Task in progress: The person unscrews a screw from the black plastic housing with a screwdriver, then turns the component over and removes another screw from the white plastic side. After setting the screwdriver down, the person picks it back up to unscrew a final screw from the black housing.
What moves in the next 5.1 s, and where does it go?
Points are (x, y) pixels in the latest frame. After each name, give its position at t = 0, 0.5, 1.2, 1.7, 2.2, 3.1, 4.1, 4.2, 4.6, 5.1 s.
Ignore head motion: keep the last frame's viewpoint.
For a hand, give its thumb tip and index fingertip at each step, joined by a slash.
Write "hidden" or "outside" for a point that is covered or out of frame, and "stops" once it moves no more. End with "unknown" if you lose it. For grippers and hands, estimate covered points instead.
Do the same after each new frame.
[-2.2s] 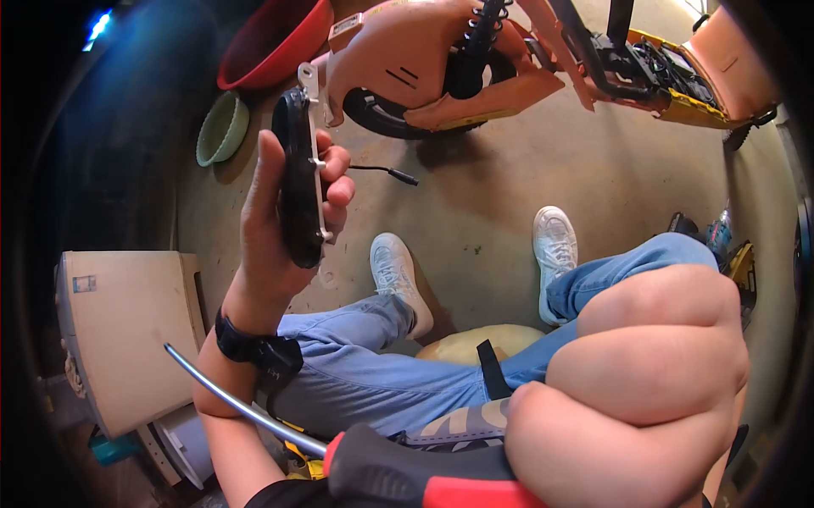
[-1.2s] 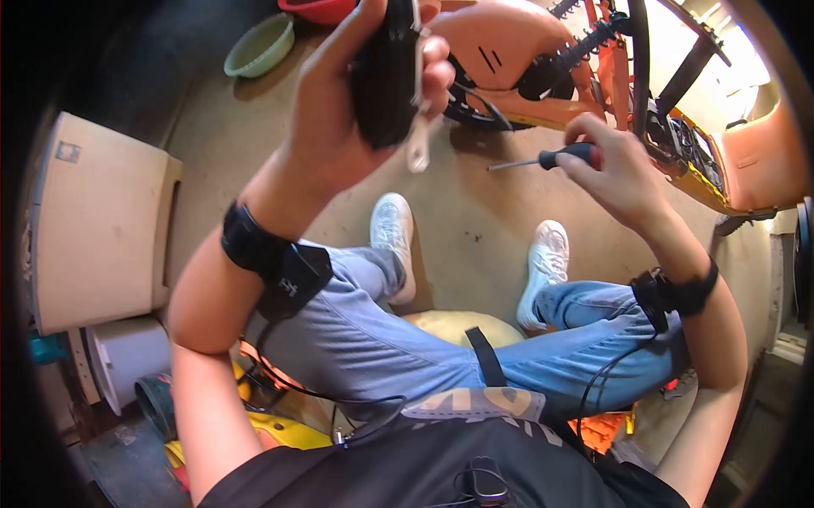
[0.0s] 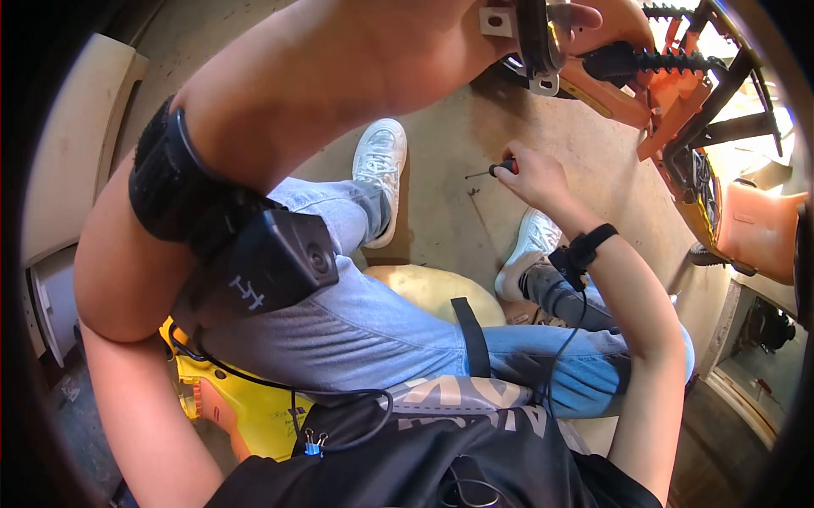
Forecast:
black display housing with white bracket: (537, 32) (506, 10) outside outside outside outside outside outside outside outside
red and black screwdriver: (493, 170) (608, 110) (733, 155) (732, 155) (730, 160) hidden (740, 181) (739, 182) (738, 186) (764, 181)
small dark screw: (472, 192) (509, 144) (608, 18) (600, 22) (594, 26) (615, 34) (611, 44) (608, 45) (607, 55) (646, 4)
left hand: outside outside outside outside outside (644, 1)/outside (646, 15)/outside (645, 22)/outside (644, 30)/(620, 5) outside
right hand: (503, 172)/(512, 161) (650, 115)/(643, 118) (782, 199)/(758, 174) stops

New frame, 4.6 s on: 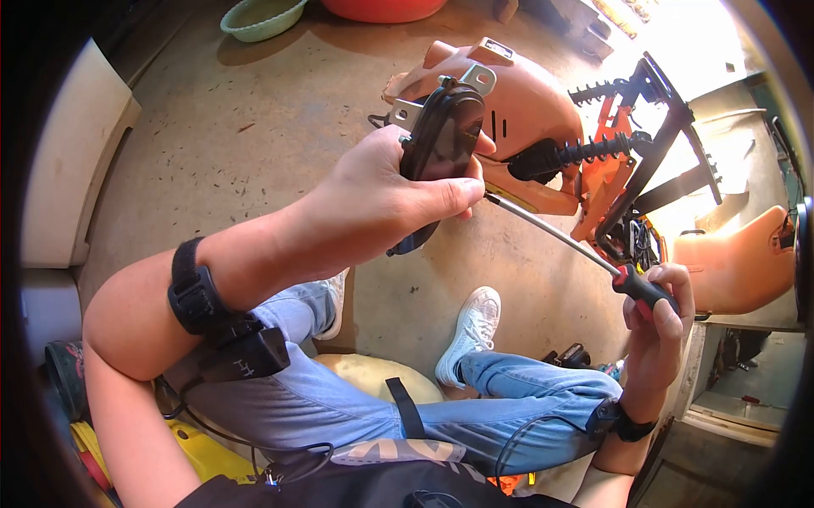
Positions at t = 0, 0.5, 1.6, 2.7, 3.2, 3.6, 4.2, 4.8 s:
black display housing with white bracket: (441, 159) (441, 160) (462, 115) (483, 140) (502, 177) (515, 185) (520, 194) (521, 199)
red and black screwdriver: (619, 276) (657, 260) (651, 300) (653, 296) (659, 289) (660, 271) (646, 268) (639, 269)
small dark screw: (486, 194) (542, 122) (515, 126) (514, 110) (479, 133) (489, 137) (483, 149) (477, 156)
left hand: (487, 193)/(487, 158) (491, 162)/(498, 134) (515, 187)/(496, 73) (513, 206)/(522, 48) (512, 216)/(551, 50) (518, 207)/(557, 44) (511, 212)/(565, 42) (516, 225)/(569, 55)
right hand: (666, 304)/(656, 274) (695, 303)/(681, 264) (655, 385)/(692, 329) (657, 379)/(693, 326) (722, 349)/(698, 289) (725, 324)/(696, 258) (713, 306)/(681, 254) (711, 296)/(671, 258)

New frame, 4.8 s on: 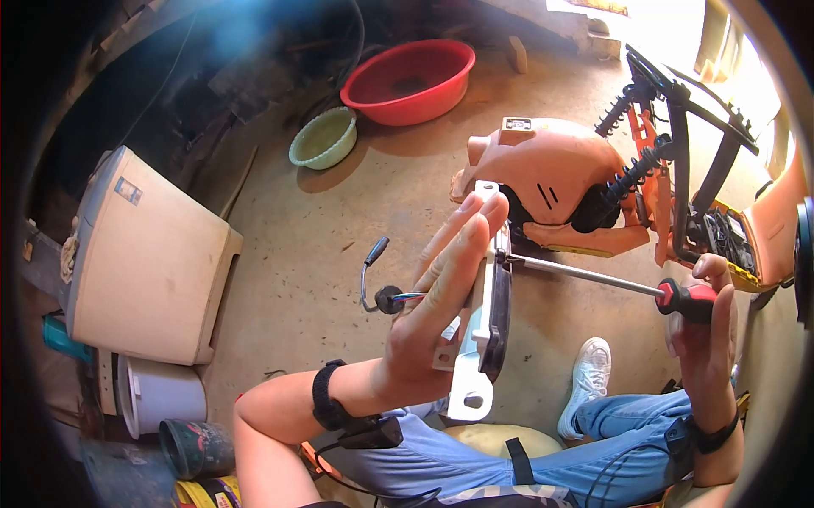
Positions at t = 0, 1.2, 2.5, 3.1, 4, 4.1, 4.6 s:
black display housing with white bracket: (487, 305) (476, 299) (480, 299) (479, 301) (470, 293) (471, 297) (460, 283)
red and black screwdriver: (661, 293) (653, 293) (653, 290) (654, 292) (650, 296) (650, 300) (642, 307)
small dark screw: (502, 257) (488, 250) (491, 249) (489, 251) (484, 242) (484, 244) (481, 233)
left hand: (507, 312)/(479, 212) (504, 312)/(457, 202) (498, 299)/(475, 205) (499, 300)/(476, 210) (495, 297)/(482, 203) (497, 298)/(486, 202) (485, 297)/(471, 195)
right hand: (736, 288)/(696, 265) (731, 310)/(693, 259) (726, 291)/(692, 261) (737, 301)/(698, 264) (727, 314)/(697, 274) (729, 310)/(693, 283) (700, 348)/(679, 296)

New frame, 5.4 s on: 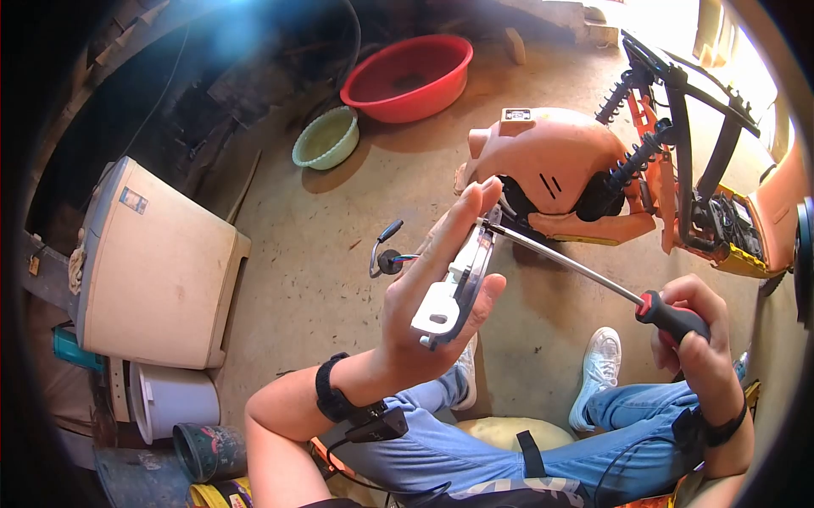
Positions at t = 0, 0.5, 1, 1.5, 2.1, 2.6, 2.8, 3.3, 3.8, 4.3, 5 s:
black display housing with white bracket: (463, 277) (467, 283) (472, 283) (478, 291) (485, 297) (482, 295) (486, 293) (483, 296) (478, 292) (478, 290) (431, 229)
red and black screwdriver: (641, 304) (638, 317) (637, 316) (639, 319) (638, 321) (631, 328) (631, 324) (629, 335) (626, 330) (628, 338) (594, 299)
small dark screw: (487, 225) (491, 230) (495, 233) (502, 242) (508, 248) (506, 246) (506, 246) (506, 248) (503, 247) (505, 247) hidden
left hand: (493, 277)/(474, 184) (491, 284)/(480, 189) (497, 284)/(484, 189) (496, 290)/(488, 196) (510, 303)/(492, 201) (508, 297)/(490, 198) (510, 298)/(496, 201) (503, 297)/(508, 217) (509, 300)/(510, 221) (504, 297)/(507, 217) (467, 237)/(455, 193)
right hand: (694, 344)/(663, 305) (644, 378)/(659, 307) (637, 365)/(657, 302) (639, 356)/(650, 307) (632, 345)/(641, 314) (634, 355)/(629, 337) (625, 351)/(635, 322) (634, 361)/(625, 348) (628, 354)/(625, 339) (633, 360)/(621, 350) (619, 315)/(603, 299)

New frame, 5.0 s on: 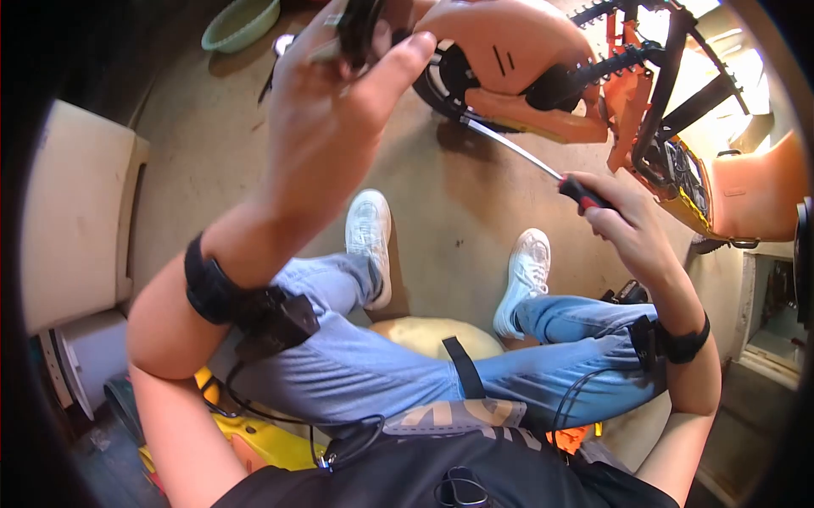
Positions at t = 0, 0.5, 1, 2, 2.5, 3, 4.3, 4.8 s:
black display housing with white bracket: (366, 25) hidden hidden (373, 107) (377, 60) (385, 52) (385, 45) (390, 42)
red and black screwdriver: (562, 182) (483, 214) (480, 231) (557, 168) (648, 163) (636, 175) (659, 192) (659, 191)
small dark screw: (459, 241) (459, 241) (459, 241) (454, 150) (508, 69) (490, 91) (493, 106) (493, 109)
left hand: (426, 36)/outside (422, 79)/(436, 45) (423, 101)/(451, 87) (388, 61)/(408, 55) (439, 47)/(434, 29) (460, 63)/(448, 29) (469, 91)/(457, 38) (470, 89)/(465, 43)
right hand: (596, 206)/(572, 185) (491, 213)/(496, 205) (487, 230)/(490, 222) (591, 167)/(586, 165) (697, 184)/(671, 171) (689, 192)/(661, 177) (715, 206)/(688, 192) (716, 204)/(688, 193)

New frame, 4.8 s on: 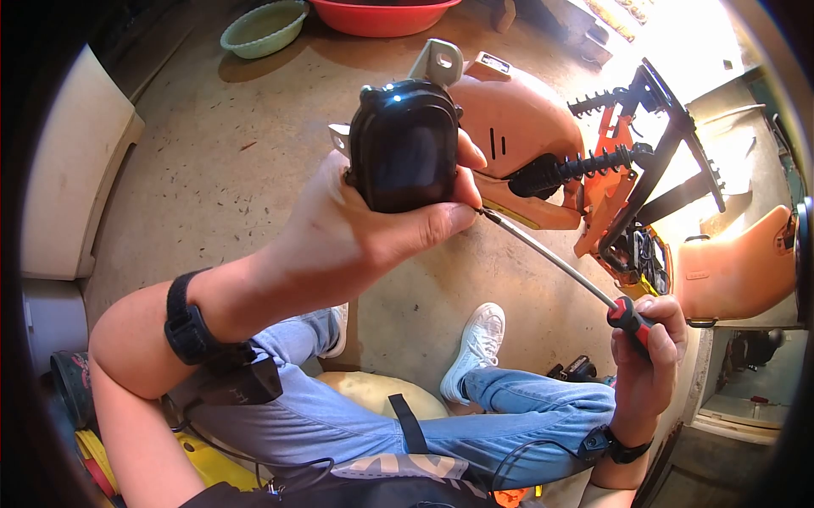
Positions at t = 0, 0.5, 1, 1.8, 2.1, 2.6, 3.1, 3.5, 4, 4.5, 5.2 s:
black display housing with white bracket: (406, 147) (415, 161) (416, 160) (441, 228) (448, 256) (447, 267) (450, 269) (441, 251) (441, 250) (434, 243) (441, 254)
red and black screwdriver: (616, 307) (608, 313) (637, 296) (640, 323) (640, 333) (637, 337) (633, 335) (627, 320) (626, 306) (621, 305) (618, 306)
small dark screw: (480, 210) (471, 221) (523, 169) (500, 214) (485, 237) (471, 253) (468, 252) (458, 227) (453, 219) (449, 212) (450, 222)
left hand: (468, 216)/(475, 165) (463, 235)/(471, 178) (465, 225)/(480, 146) (470, 240)/(512, 179) (485, 239)/(516, 194) (482, 246)/(518, 205) (489, 249)/(522, 204) (468, 256)/(527, 182) (463, 230)/(514, 180) (458, 227)/(505, 179) (463, 233)/(513, 185)
right hand: (666, 326)/(643, 308) (647, 344)/(640, 317) (677, 326)/(662, 303) (694, 344)/(665, 315) (696, 355)/(664, 322) (694, 358)/(663, 325) (692, 357)/(660, 324) (693, 358)/(664, 290) (698, 345)/(663, 270) (696, 326)/(663, 275) (697, 319)/(663, 281)

